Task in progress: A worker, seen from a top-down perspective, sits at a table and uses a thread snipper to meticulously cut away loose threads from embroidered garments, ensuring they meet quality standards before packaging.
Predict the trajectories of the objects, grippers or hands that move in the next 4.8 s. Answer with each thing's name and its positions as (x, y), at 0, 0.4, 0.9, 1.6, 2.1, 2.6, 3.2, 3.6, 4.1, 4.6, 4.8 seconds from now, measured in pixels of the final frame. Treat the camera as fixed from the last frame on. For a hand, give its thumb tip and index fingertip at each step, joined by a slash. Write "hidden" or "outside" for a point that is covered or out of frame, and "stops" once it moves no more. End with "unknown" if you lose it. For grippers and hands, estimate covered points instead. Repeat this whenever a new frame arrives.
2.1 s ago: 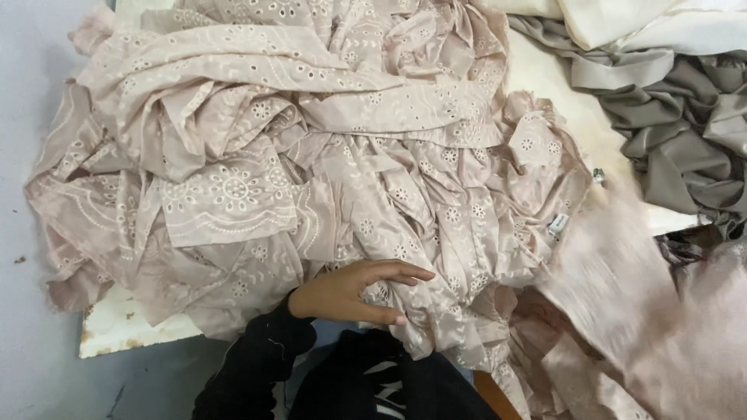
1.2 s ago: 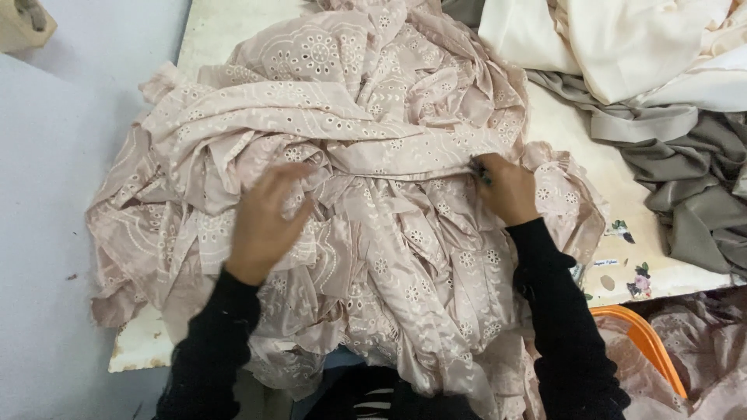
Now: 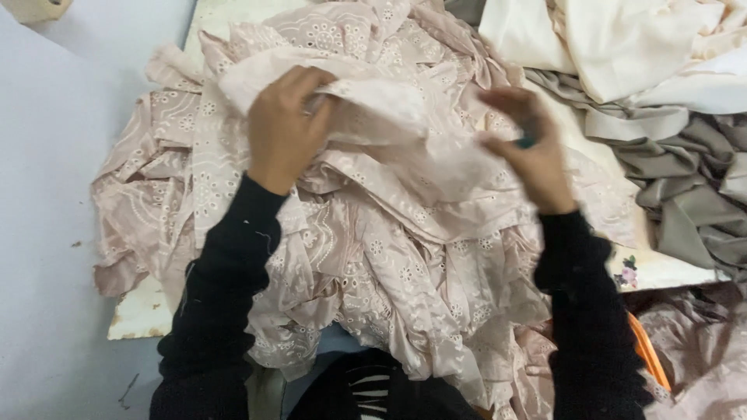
teal and black thread snipper: (528, 135) (539, 68) (559, 81) (585, 96) (463, 149) (676, 118) (450, 214) (335, 230) (376, 237) (381, 228) (383, 233)
pink embroidered garment: (385, 134) (407, 113) (453, 132) (402, 122) (390, 127) (391, 119) (378, 147) (364, 149) (351, 158) (344, 160) (337, 160)
left hand: (328, 90)/(337, 82) (345, 146)/(349, 79) (312, 138)/(295, 104) (244, 118)/(243, 92) (297, 178)/(305, 156) (131, 67)/(146, 85) (255, 249)/(276, 264) (300, 230)/(313, 218) outside (299, 254)/(296, 242) (338, 255)/(324, 241)
right hand: (474, 138)/(491, 92) (521, 81)/(546, 45) unknown

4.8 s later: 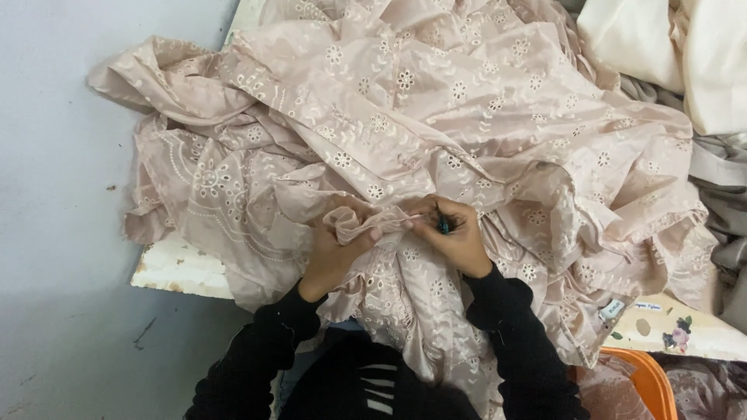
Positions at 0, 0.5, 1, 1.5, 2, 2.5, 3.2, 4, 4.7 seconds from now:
teal and black thread snipper: (441, 219) (482, 208) (471, 237) (456, 282) (605, 253) outside (454, 216) (494, 325) (444, 324)
pink embroidered garment: (420, 134) (424, 131) (423, 137) (426, 138) (431, 140) (514, 113) (447, 104) (403, 156) (400, 158)
left hand: (390, 233)/(378, 215) (357, 261)/(340, 239) (412, 247)/(414, 227) (363, 218)/(363, 216) (429, 205)/(426, 166) (441, 144)/(452, 106) (385, 144)/(376, 125) (366, 272)/(361, 268) (419, 328)/(407, 282)
right hand: (402, 225)/(404, 213) (447, 207)/(443, 204) (433, 240)/(439, 222) (431, 264)/(426, 260) (614, 238)/(609, 226) outside (441, 216)/(439, 165) (468, 314)/(466, 308) (417, 311)/(415, 309)

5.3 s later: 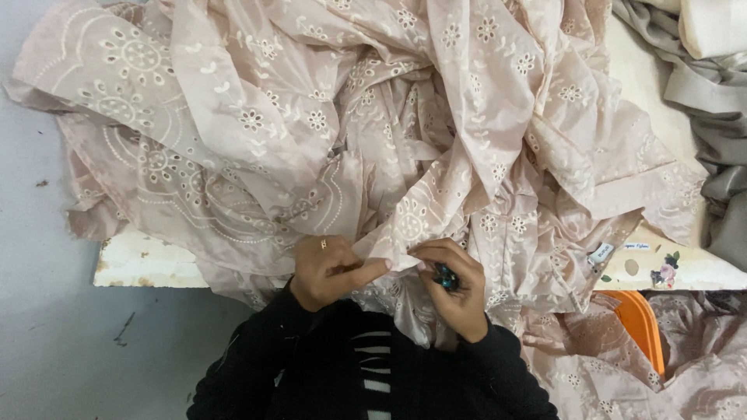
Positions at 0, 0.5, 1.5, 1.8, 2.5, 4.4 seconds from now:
teal and black thread snipper: (445, 278) (451, 283) (430, 287) (432, 288) (486, 292) hidden
pink embroidered garment: (373, 99) (372, 109) (366, 115) (367, 115) (364, 114) (386, 152)
left hand: (377, 252)/(389, 264) (389, 272)/(393, 286) (381, 292)/(397, 300) (384, 292)/(394, 302) (379, 292)/(390, 297) (102, 148)/(83, 97)
right hand: (416, 264)/(414, 256) (431, 288)/(442, 267) (419, 295)/(423, 279) (420, 292)/(419, 281) (451, 294)/(453, 292) outside/(744, 306)

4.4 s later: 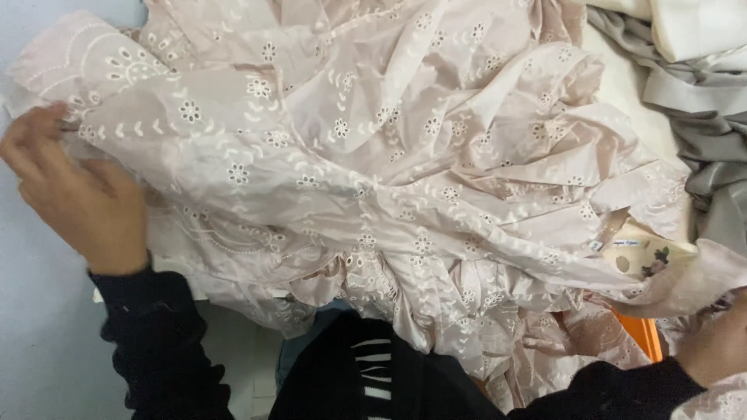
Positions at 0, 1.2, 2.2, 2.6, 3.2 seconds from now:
teal and black thread snipper: hidden (469, 248) (451, 247) (454, 250) (460, 256)
pink embroidered garment: (368, 163) (384, 153) stops
left hand: (91, 168)/(72, 120) (399, 257)/(391, 206) (406, 267)/(403, 251) (402, 271)/(397, 261) (400, 273)/(396, 261)
right hand: (736, 287)/(725, 301) (452, 245)/(465, 231) (436, 241)/(448, 236) (440, 243)/(451, 239) (440, 253)/(449, 239)

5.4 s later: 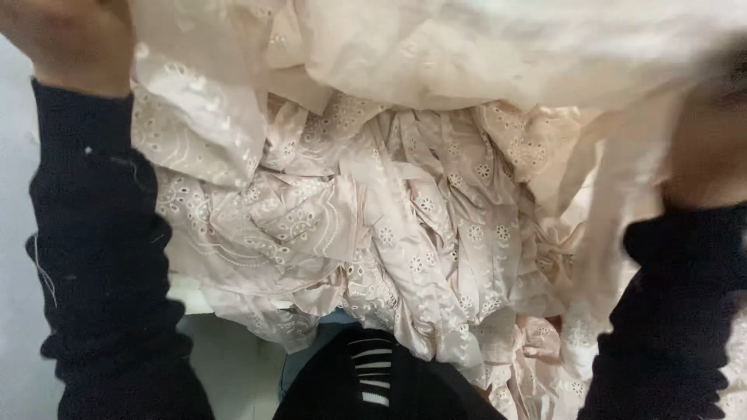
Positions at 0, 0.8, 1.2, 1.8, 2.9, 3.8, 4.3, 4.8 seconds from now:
teal and black thread snipper: hidden (402, 253) (425, 294) (399, 332) (392, 273) (409, 266) (391, 269) (386, 273)
pink embroidered garment: (409, 52) (365, 152) (365, 159) (361, 160) (359, 162) (330, 183) stops
left hand: (147, 27)/(149, 31) (352, 212)/(360, 198) (339, 207)/(352, 229) (325, 237)/(350, 232) (360, 267)/(347, 216) (283, 297)/(293, 287) outside/(360, 418) outside
right hand: (735, 68)/(741, 94) (419, 251)/(407, 232) (410, 267)/(402, 260) (368, 332)/(367, 317) (403, 271)/(401, 266) (396, 267)/(407, 253) (372, 267)/(382, 252) (367, 272)/(378, 256)

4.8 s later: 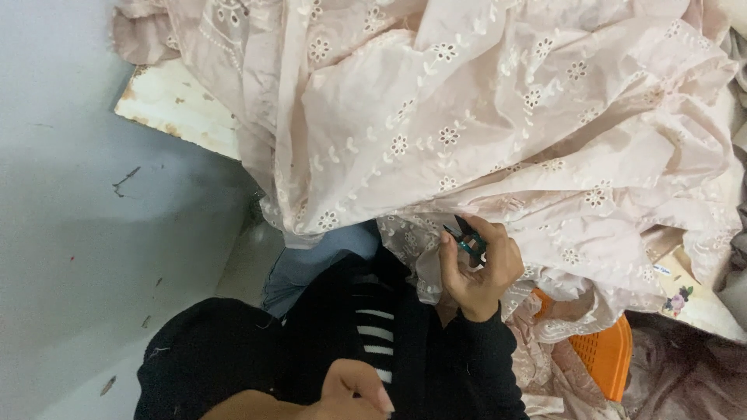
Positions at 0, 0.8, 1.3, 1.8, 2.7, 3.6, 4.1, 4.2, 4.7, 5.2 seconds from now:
teal and black thread snipper: (467, 240) (511, 253) (645, 203) (550, 267) (518, 202) (561, 254) (565, 231) (552, 231) (524, 216) (549, 236)
pink embroidered garment: (420, 111) (428, 115) (516, 16) (470, 62) (479, 83) (475, 88) (464, 95) (462, 95) (470, 99) (474, 97)
left hand: (365, 400)/(363, 401) (318, 134)/(360, 122) outside (450, 122)/(445, 119) (437, 163)/(463, 145) (497, 212)/(476, 149) (470, 216)/(451, 159) (467, 217)/(446, 158) (469, 224)/(452, 160) (479, 215)/(467, 166)
right hand: (445, 231)/(464, 219) (485, 254)/(490, 232) (670, 206)/(675, 190) (523, 254)/(518, 233) (529, 209)/(531, 203) (537, 214)/(543, 205) (531, 214)/(565, 196) (531, 218)/(554, 202) (514, 213)/(525, 205) (519, 222)/(542, 206)

